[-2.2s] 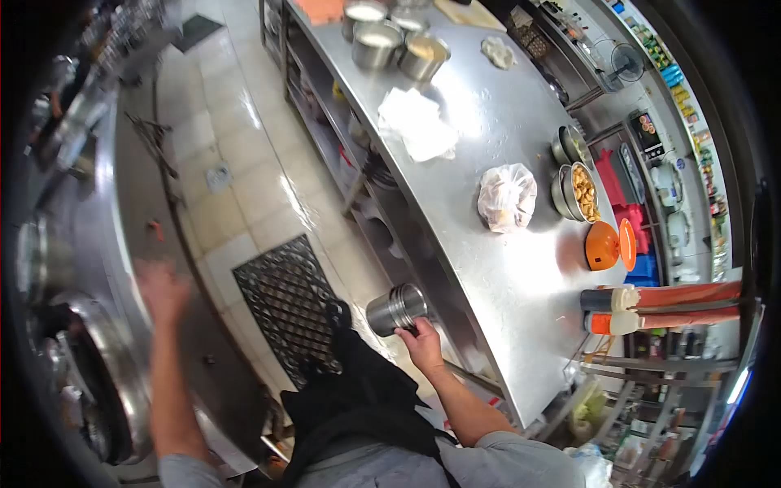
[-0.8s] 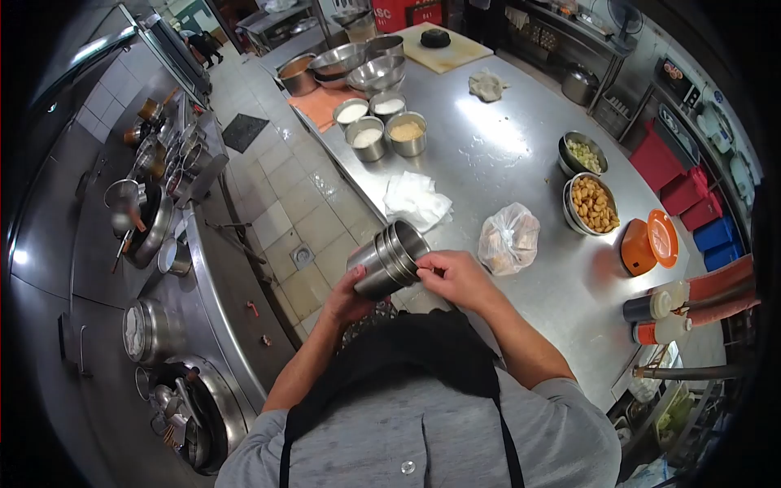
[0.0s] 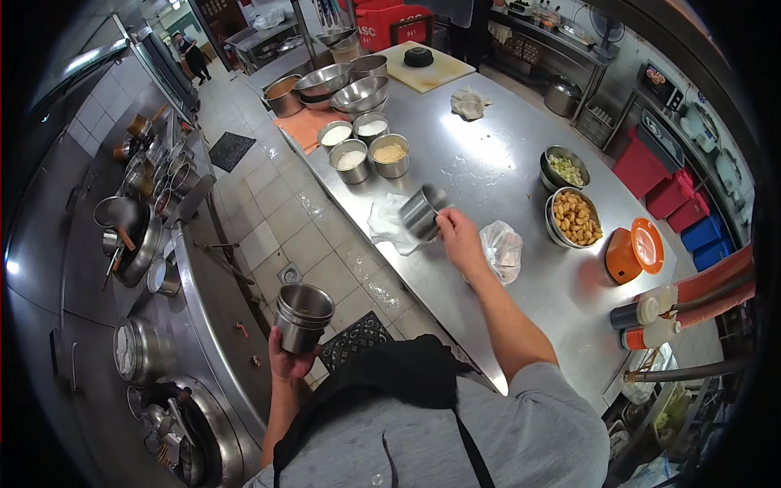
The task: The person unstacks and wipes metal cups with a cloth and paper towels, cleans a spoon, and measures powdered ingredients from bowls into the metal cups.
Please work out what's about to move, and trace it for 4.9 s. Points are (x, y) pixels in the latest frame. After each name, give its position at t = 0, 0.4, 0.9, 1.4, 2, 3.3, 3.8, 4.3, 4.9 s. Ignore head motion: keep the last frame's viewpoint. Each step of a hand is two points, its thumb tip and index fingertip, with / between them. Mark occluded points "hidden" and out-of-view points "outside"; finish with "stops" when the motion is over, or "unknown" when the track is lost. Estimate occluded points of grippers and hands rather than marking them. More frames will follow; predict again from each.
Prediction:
small steel cup: (423, 211) (509, 201) stops
steel cup: (305, 310) (339, 284) (338, 304) (338, 326) (345, 321) (476, 202) stops
steel cup: (303, 322) (336, 296) (335, 316) (335, 337) (342, 337) (319, 332) (323, 346) (340, 338) (419, 267)
steel cup: (300, 333) (333, 311) (335, 350) (332, 357) (337, 358) (322, 356) (330, 365) (337, 357) (325, 355)
left hand: (271, 327)/(301, 314) (311, 306)/(334, 293) (326, 311)/(324, 298) (332, 327)/(326, 315) (334, 327)/(328, 321) (314, 329)/(311, 321) (339, 362)/(322, 331) (348, 366)/(334, 330) (302, 337)/(308, 330)
right hand: (440, 219)/(437, 222) (366, 285)/(362, 280) (338, 320)/(344, 327) (349, 329)/(353, 332) (355, 317)/(360, 319) (323, 333)/(329, 342) (334, 337)/(342, 345) (351, 328)/(358, 335) (450, 245)/(437, 247)

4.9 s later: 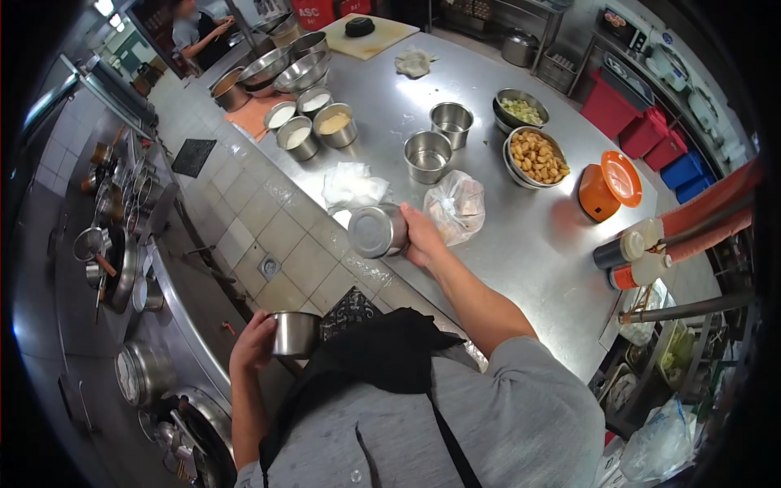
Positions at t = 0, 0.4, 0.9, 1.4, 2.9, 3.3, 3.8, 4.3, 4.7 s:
steel cup: (378, 231) (455, 198) (440, 208) (457, 190) stops
steel cup: (294, 334) (251, 305) (363, 235) (408, 213) hidden (375, 179) (404, 228) (289, 265) (219, 330)
gray-blue cloth: hidden hidden hidden outside (180, 65) (285, 220) (492, 274) (339, 276) (264, 365)
left hand: (270, 320)/(276, 313) (234, 316)/(251, 302) (348, 257)/(347, 255) (387, 249)/(388, 215) (141, 110)/(169, 83) (273, 199)/(291, 179) (391, 247)/(386, 235) (301, 277)/(289, 226) (235, 344)/(229, 289)
right hand: (404, 202)/(392, 206) (482, 192)/(473, 187) (437, 219)/(436, 213) (459, 220)/(459, 211) (123, 162)/(128, 155) (300, 177)/(301, 163) (525, 271)/(504, 252) (351, 257)/(335, 248) (265, 330)/(248, 315)

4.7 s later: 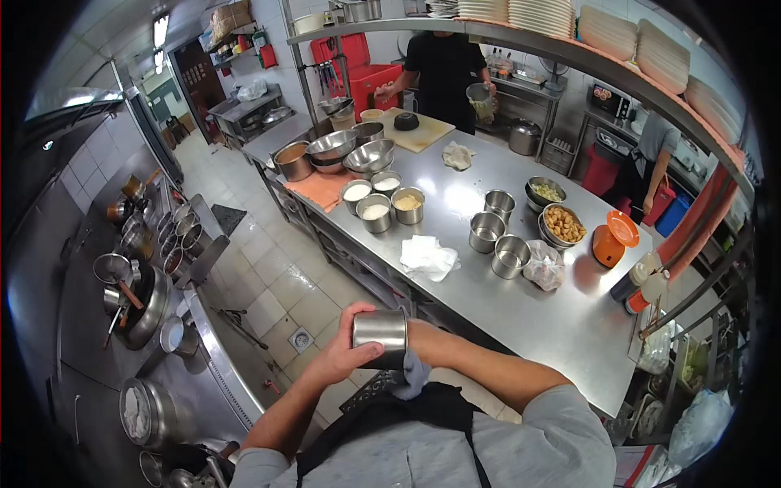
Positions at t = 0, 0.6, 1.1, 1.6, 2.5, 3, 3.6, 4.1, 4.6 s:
steel cup: (379, 338) (398, 367) (456, 335) (516, 339) (476, 265) (331, 272) (289, 253) (272, 250) (267, 294)
gray-blue cloth: (412, 372) (423, 399) (486, 364) (553, 339) hidden hidden (332, 219) (303, 221) (311, 271)
small metal spoon: hidden hidden (457, 212) (457, 203) (328, 197) (172, 383) (176, 340) stops
left hand: (385, 355)/(374, 310) (393, 373)/(390, 331) (408, 309)/(423, 286) (450, 197)/(454, 196) (333, 210)/(330, 207) (159, 375)/(162, 377) (167, 339)/(168, 343) (157, 357)/(156, 360) (158, 417)/(160, 422)
right hand: (393, 353)/(376, 340) (397, 388)/(387, 365) (461, 354)/(442, 345) (510, 354)/(504, 352) (429, 285)/(427, 284) (333, 285)/(336, 282) (306, 265)/(310, 264) (279, 271)/(282, 271) (280, 285)/(284, 284)

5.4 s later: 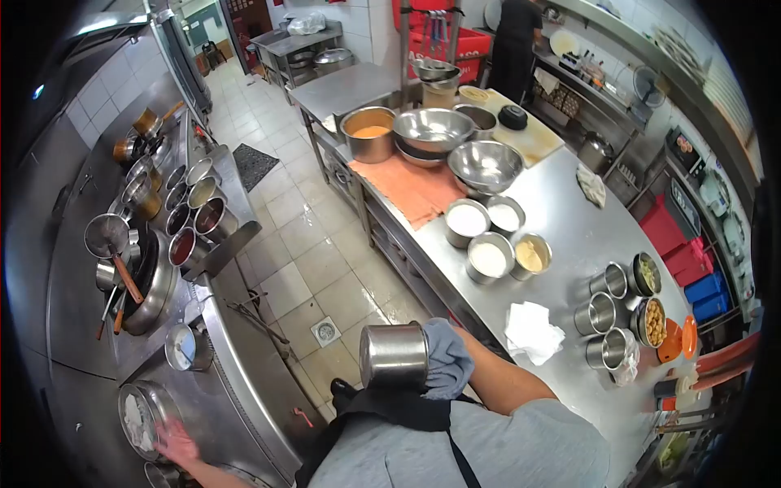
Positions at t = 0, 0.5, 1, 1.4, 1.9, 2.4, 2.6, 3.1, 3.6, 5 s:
steel cup: (607, 349) (607, 349) (607, 349) (607, 349) (607, 349) (607, 349) (607, 349) (605, 349) (593, 417) (598, 467)
steel cup: (394, 356) (430, 344) (450, 352) (467, 368) (544, 441) (592, 427) (603, 417) (622, 426) stops
gray-blue cloth: (447, 359) (470, 373) (446, 387) (476, 392) (524, 448) (594, 443) (612, 432) (617, 446) (570, 431) (570, 470)
left hand: (171, 422)/(184, 419) (285, 345)/(281, 312) (444, 360)/(436, 307) (435, 393)/(453, 331) (510, 453)/(542, 402) (577, 442)/(603, 411) (596, 431)/(611, 406) (599, 349)/(592, 352) (581, 430)/(588, 399) (581, 471)/(597, 429)
right hand: (416, 358)/(410, 352) (447, 373)/(434, 357) (433, 380)/(421, 361) (449, 380)/(459, 359) (521, 433)/(515, 408) (609, 430)/(611, 421) (631, 422)/(631, 414) (630, 444)/(625, 432) (581, 418)/(581, 404) (579, 448)/(570, 432)

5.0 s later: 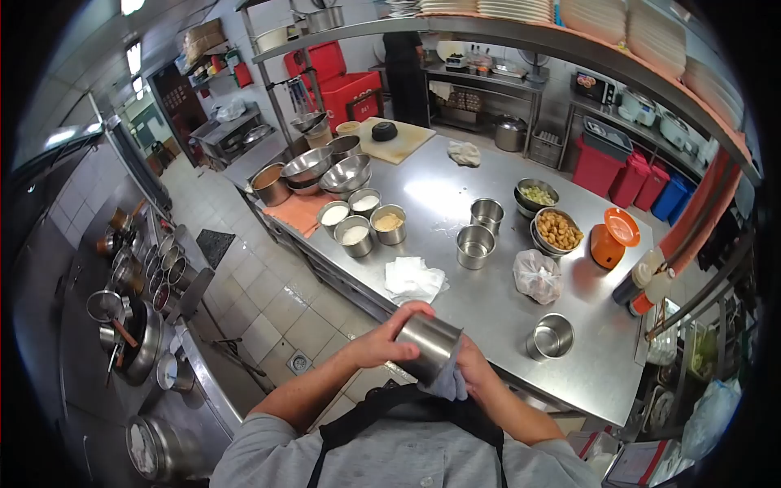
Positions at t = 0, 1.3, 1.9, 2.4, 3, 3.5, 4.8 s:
steel cup: (475, 245) (475, 245) (473, 247) (407, 347) (362, 316) (432, 347) (508, 342)
steel cup: (428, 345) (444, 350) (519, 299) stops
gray-blue cloth: (448, 378) (474, 355) (504, 383) (438, 361) (441, 338) (453, 381) (568, 371)
left hand: (420, 358)/(435, 316) (449, 346)/(450, 326) (472, 266)/(470, 252) (422, 332)/(427, 322) (368, 324)/(352, 297) (430, 350)/(444, 319) (489, 300)/(499, 263)
right hand: (435, 346)/(423, 333) (474, 337)/(466, 330) (515, 378)/(508, 367) (438, 364)/(433, 347) (446, 339)/(444, 319) (441, 365)/(435, 359) (592, 376)/(596, 352)

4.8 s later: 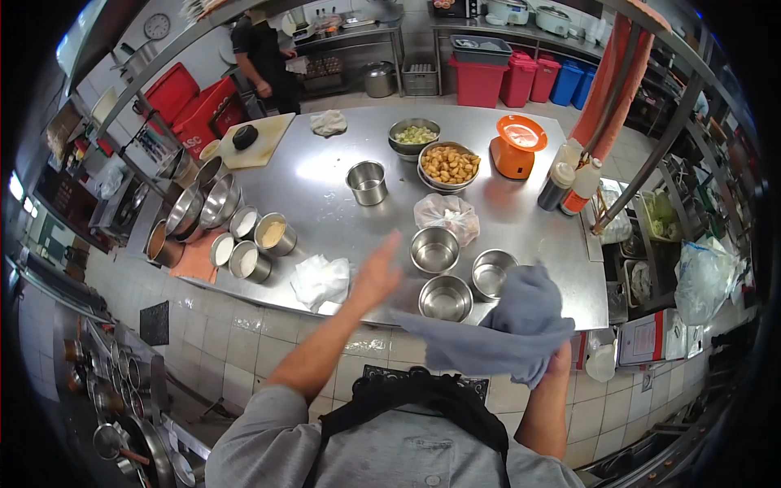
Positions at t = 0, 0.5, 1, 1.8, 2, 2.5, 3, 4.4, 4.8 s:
small steel cup: (367, 183) (364, 266) (297, 357) (323, 367) (312, 367) (194, 342) (206, 351) (340, 331) (341, 338)
gray-blue cloth: (512, 327) (423, 320) (334, 368) (360, 381) (359, 380) (109, 189) hidden hidden hidden
white paper towels: (321, 281) (321, 281) (321, 281) (321, 281) (321, 281) (321, 281) (321, 281) hidden (361, 328)
left hand: (400, 272)/(393, 231) (357, 279)/(346, 266) (308, 373)/(286, 343) (319, 369)/(310, 331) (319, 376)/(300, 335) (187, 346)/(182, 333) (202, 352)/(202, 346) (330, 325)/(341, 306) (325, 331)/(336, 312)
right hand: (542, 326)/(538, 292) (428, 339)/(430, 295) (329, 353)/(314, 347) (347, 360)/(332, 348) (333, 353)/(324, 350) (104, 198)/(109, 155) (141, 107)/(146, 88) (347, 343)/(337, 323) (361, 334)/(350, 321)

